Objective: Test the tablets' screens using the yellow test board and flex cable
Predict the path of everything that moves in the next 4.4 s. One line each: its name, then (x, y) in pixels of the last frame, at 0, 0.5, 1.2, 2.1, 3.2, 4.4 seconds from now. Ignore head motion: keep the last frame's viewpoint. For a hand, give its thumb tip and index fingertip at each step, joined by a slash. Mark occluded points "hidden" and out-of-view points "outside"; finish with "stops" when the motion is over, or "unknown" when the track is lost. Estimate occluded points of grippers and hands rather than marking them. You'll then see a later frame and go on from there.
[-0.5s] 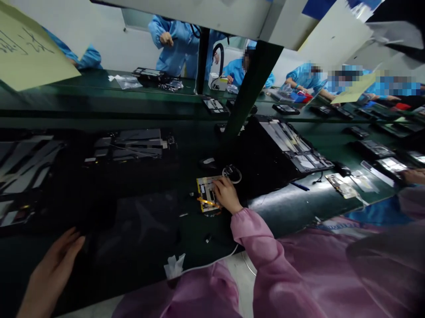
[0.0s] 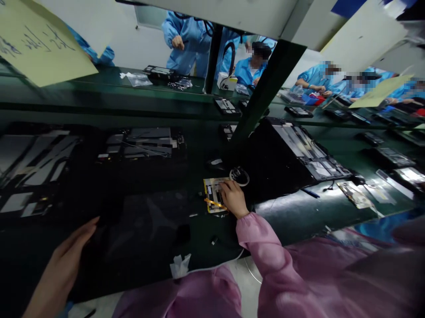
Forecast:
black tablet with VAIO screen and open back: (143, 228) (137, 224) (137, 222) (132, 225) (120, 226) (134, 223)
left hand: (89, 229)/(98, 221) (93, 222)/(98, 212) (87, 228)/(90, 217) (87, 228)/(89, 215) (86, 226)/(89, 215) (81, 230)/(86, 219)
right hand: (224, 190)/(218, 183) (225, 190)/(218, 182) (171, 239)/(162, 225) (101, 224)/(98, 204) (236, 246)/(238, 246) (190, 242)/(182, 232)

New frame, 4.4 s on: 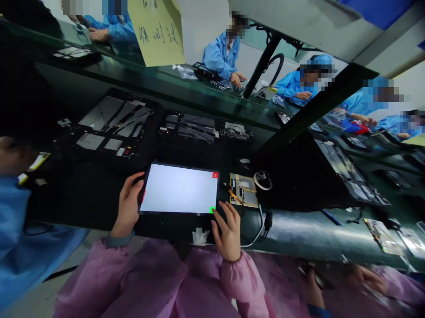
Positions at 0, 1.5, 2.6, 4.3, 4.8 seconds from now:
white USB cable: (258, 235) (258, 235) (258, 235) (252, 250) (245, 238)
left hand: (142, 181)/(143, 175) (146, 185)/(144, 176) (151, 186)/(146, 177) unknown
right hand: (217, 221)/(212, 210) (237, 232)/(233, 224) (223, 195)/(219, 193) (269, 228)/(265, 224) (223, 195)/(217, 191)

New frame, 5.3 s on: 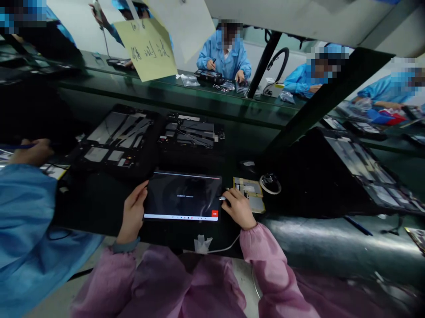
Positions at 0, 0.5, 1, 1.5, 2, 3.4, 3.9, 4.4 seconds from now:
white USB cable: (232, 245) (236, 250) (241, 245) (238, 244) (236, 245) (238, 247) (237, 248) (235, 252)
left hand: (146, 190)/(145, 183) (147, 193)/(143, 184) (152, 196)/(147, 186) (151, 193)/(147, 185) (148, 192)/(144, 185) (149, 196)/(145, 186) unknown

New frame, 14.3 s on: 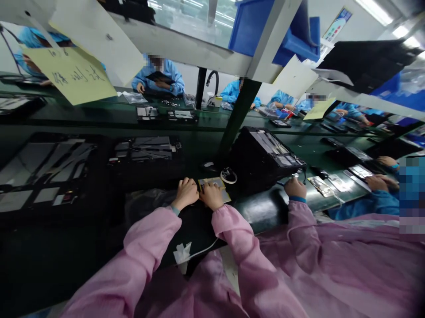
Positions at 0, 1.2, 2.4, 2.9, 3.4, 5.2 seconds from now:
black tablet with VAIO screen and open back: (150, 205) (161, 209) (148, 214) (151, 219) (154, 225) (193, 142)
black open-backed tablet with silver panels: (48, 171) (48, 171) (48, 171) (48, 171) (48, 171) (159, 148)
left hand: (196, 191)/(197, 191) (120, 217)/(118, 213) (117, 249)/(114, 233) unknown
right hand: (204, 191)/(205, 187) (187, 202)/(187, 193) (193, 210)/(176, 202) (239, 202)/(231, 195) (196, 226)/(195, 214) (171, 148)/(176, 149)

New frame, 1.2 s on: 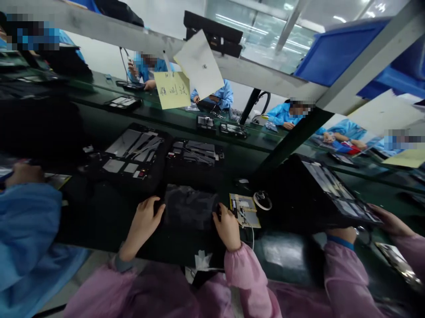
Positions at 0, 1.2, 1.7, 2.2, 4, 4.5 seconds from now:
black tablet with VAIO screen and open back: (190, 208) (180, 209) (181, 215) (183, 221) (235, 156) (235, 156)
black open-backed tablet with silver panels: (129, 152) (129, 152) (129, 152) (129, 152) (202, 153) hidden
left hand: (163, 204)/(161, 199) (154, 230)/(155, 215) unknown
right hand: (216, 212)/(218, 203) (220, 223)/(207, 208) (272, 234)/(263, 223) (221, 241)/(223, 227) (216, 157)/(219, 159) unknown

